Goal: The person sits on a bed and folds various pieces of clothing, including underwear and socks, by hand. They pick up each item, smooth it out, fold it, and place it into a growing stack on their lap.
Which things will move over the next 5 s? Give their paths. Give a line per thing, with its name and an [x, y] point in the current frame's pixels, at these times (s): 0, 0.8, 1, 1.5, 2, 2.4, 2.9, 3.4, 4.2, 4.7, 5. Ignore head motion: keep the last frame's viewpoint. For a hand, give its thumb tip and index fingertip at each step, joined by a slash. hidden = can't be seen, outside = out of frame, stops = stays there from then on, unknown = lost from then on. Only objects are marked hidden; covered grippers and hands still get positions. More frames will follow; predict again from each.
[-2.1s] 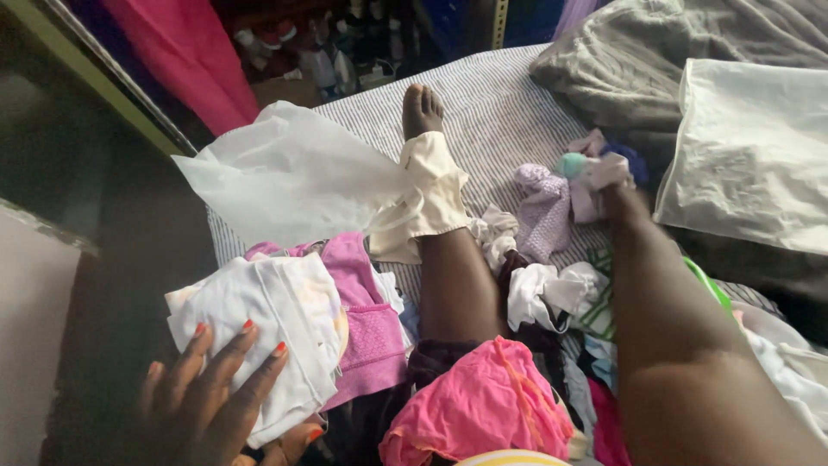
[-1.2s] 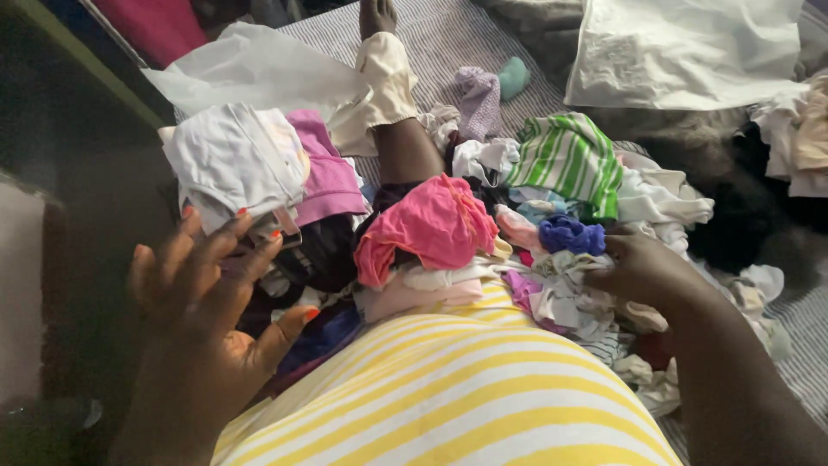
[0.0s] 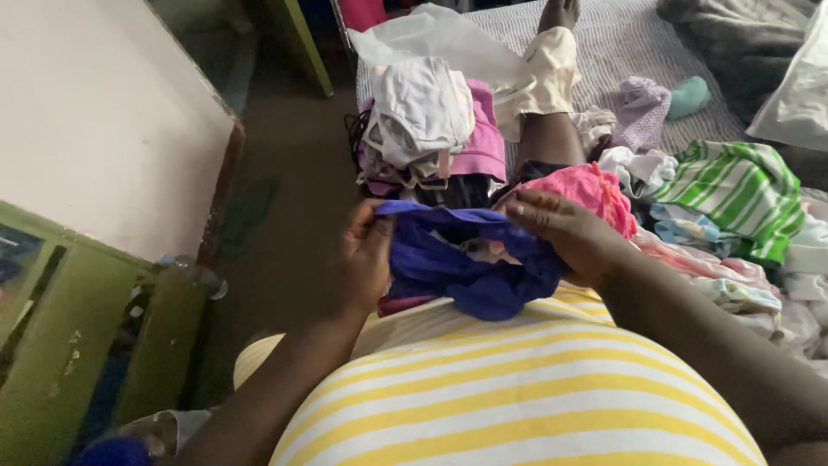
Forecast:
royal blue underwear: [472, 259] [469, 243] [453, 250] [478, 239] [437, 251] [434, 268] [444, 239] [500, 207] [481, 257] [488, 216] [558, 182]
left hand: [393, 213]/[398, 213] [419, 232]/[411, 221] [354, 201]/[355, 208] [416, 266]/[405, 250] [362, 247]/[354, 217] [346, 245]/[362, 242] [464, 223]/[451, 196] [436, 257]/[433, 250] [447, 238]/[445, 221] [440, 192]/[427, 171] [512, 193]/[496, 150]
right hand: [494, 218]/[495, 228] [512, 198]/[501, 194] [519, 200]/[512, 194] [524, 203]/[516, 172] [491, 264]/[519, 240] [515, 254]/[514, 251] [470, 210]/[470, 211] [561, 145]/[538, 137] [471, 240]/[452, 227] [550, 208]/[535, 179] [620, 163]/[619, 139]

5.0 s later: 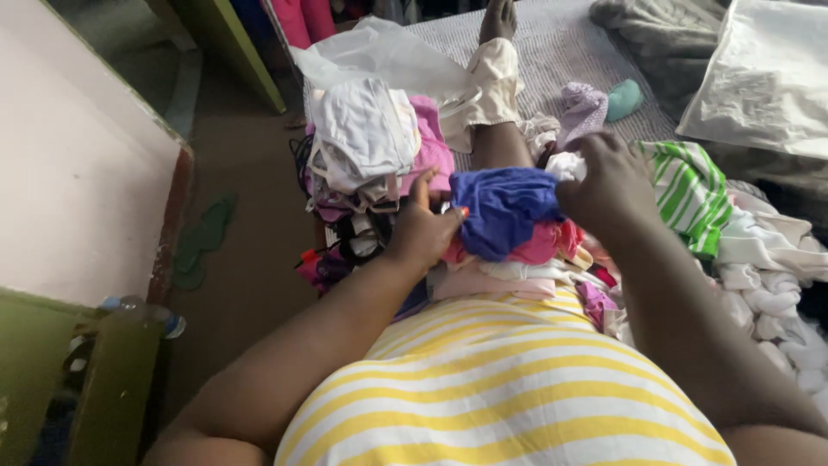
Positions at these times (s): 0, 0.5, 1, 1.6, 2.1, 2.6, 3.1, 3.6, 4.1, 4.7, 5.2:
royal blue underwear: [502, 207] [507, 205] [518, 199] stops
pale pink underwear: [651, 272] [651, 272] [639, 248] [454, 277] [427, 241] [459, 257] [502, 204] [509, 217] [488, 195] stops
yellow and blue patterned underwear: [679, 294] [679, 294] [679, 294] [679, 294] [679, 294] [679, 294] [679, 294] [679, 294] [652, 279] [546, 269] [486, 281]
left hand: [464, 211]/[445, 169] [440, 239]/[449, 202] [424, 233]/[424, 204] [426, 254]/[446, 237] [403, 235]/[404, 215] [432, 250]/[429, 237] [465, 205]/[453, 175] [499, 239]/[501, 195] [472, 252]/[475, 214] [514, 318]/[506, 223] [394, 286]/[421, 293]
right hand: [564, 176]/[560, 153] [492, 241]/[510, 172] [667, 227]/[675, 240] [476, 269]/[485, 258] [449, 214]/[443, 208] [503, 207]/[463, 215] [542, 183]/[540, 147] [515, 211]/[517, 186] [641, 268]/[654, 249] [536, 247]/[522, 245] [543, 253]/[536, 258]

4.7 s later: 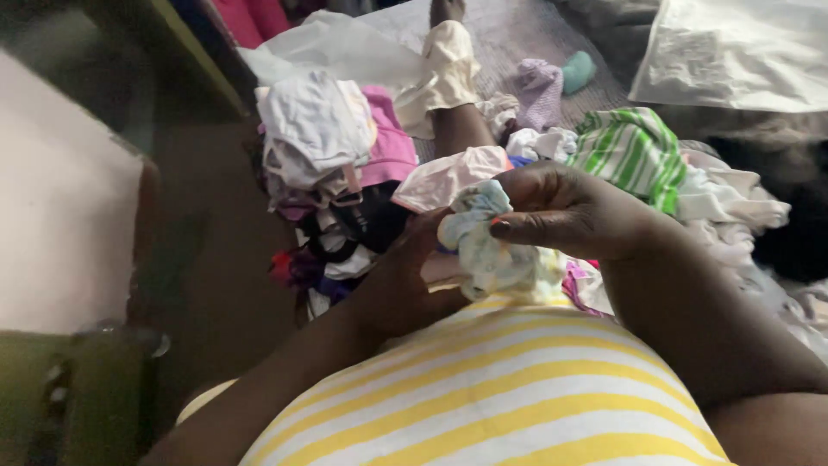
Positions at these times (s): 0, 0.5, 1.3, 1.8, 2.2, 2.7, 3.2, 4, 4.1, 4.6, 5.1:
yellow and blue patterned underwear: [494, 246] [431, 263] [399, 236] [425, 205] [427, 219] [455, 174] [478, 198] [494, 193] stops
cream underwear with blue trim: [598, 198] [598, 198] [598, 198] [598, 198] [598, 198] [598, 198] [598, 198] [595, 187] [613, 197] [543, 184] [483, 190]
left hand: [475, 299]/[458, 206] [342, 279]/[372, 283] [331, 235]/[312, 226] [420, 272]/[418, 255] [414, 306]/[421, 282] [392, 215]/[398, 195] [437, 203]/[455, 167] [439, 231]/[431, 181] [438, 235]/[430, 183] [501, 264]/[486, 185] [372, 209]/[384, 200]
right hand: [485, 226]/[471, 225] [488, 230]/[484, 236] [462, 206]/[453, 188] [439, 166]/[447, 150] [440, 166]/[443, 168] [533, 132]/[501, 129] [505, 197]/[505, 158] [596, 206]/[611, 192] [626, 176]/[636, 199] [572, 86]/[571, 114] [595, 69]/[595, 97]

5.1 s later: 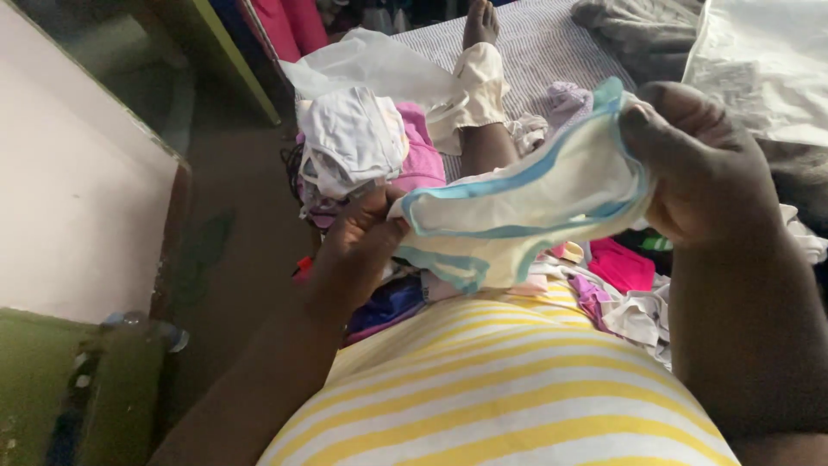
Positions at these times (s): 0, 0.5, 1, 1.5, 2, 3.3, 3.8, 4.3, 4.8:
cream underwear with blue trim: [524, 207] [461, 240] [489, 249] [517, 216] [534, 213] [431, 251] stops
white underwear with blue waistband: hidden [635, 209] [635, 209] [635, 209] [635, 209] [431, 251] [369, 340] [390, 346] [409, 283]
left hand: [409, 218]/[421, 211] [374, 208]/[379, 174] [409, 257]/[420, 248] [453, 204]/[460, 179] [487, 241]/[481, 197] [415, 264]/[407, 241] [409, 285]/[369, 300] [301, 342]/[310, 341] [342, 289]/[287, 303]
right hand: [639, 96]/[637, 123] [487, 250]/[475, 221] [543, 255]/[536, 247] [519, 187]/[518, 148] [517, 206]/[520, 185] [493, 161]/[480, 176] [413, 296]/[394, 252] [476, 323]/[501, 319] [482, 278]/[472, 249]

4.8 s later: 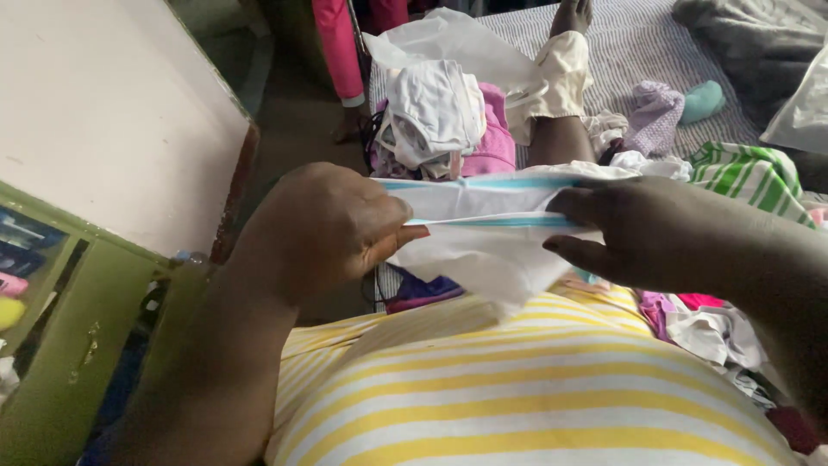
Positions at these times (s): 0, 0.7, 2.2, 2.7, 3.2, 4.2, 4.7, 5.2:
white underwear with blue waistband: [489, 239] [481, 267] [564, 163] [619, 193] [621, 215] [603, 202] stops
hot pink top: [700, 300] [700, 300] [700, 300] [700, 300] [700, 300] [773, 234] [656, 195] [564, 244]
left hand: [425, 235]/[374, 238] [353, 224]/[312, 240] [467, 182]/[476, 153] [602, 180]/[609, 153] [592, 227]/[605, 187] [583, 239]/[599, 186] [620, 246]/[623, 176] [556, 220]/[547, 204]
right hand: [556, 250]/[546, 223] [656, 182]/[632, 189] [644, 167]/[661, 124] [604, 214]/[630, 166] [646, 229]/[648, 205] [814, 227]/[809, 226] [707, 157]/[672, 170] [573, 211]/[564, 190]

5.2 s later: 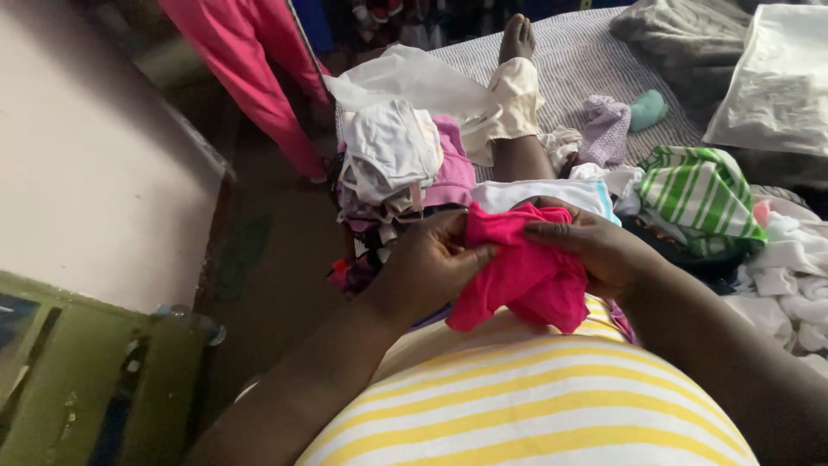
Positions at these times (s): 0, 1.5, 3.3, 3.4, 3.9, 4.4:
hot pink top: [520, 269] [437, 276] [403, 155] [400, 154] [387, 144] [387, 144]
green and white striped garment: [699, 194] [699, 194] [699, 194] [699, 194] [699, 194] [759, 159]
left hand: [507, 248]/[498, 232] [442, 258]/[425, 221] [422, 143]/[391, 94] [421, 148]/[391, 101] [538, 259]/[549, 203] [529, 274]/[540, 208]
right hand: [527, 235]/[517, 215] [453, 269]/[450, 251] [509, 235]/[519, 199] [511, 235]/[520, 199] [569, 219]/[582, 185] [749, 196]/[757, 195]

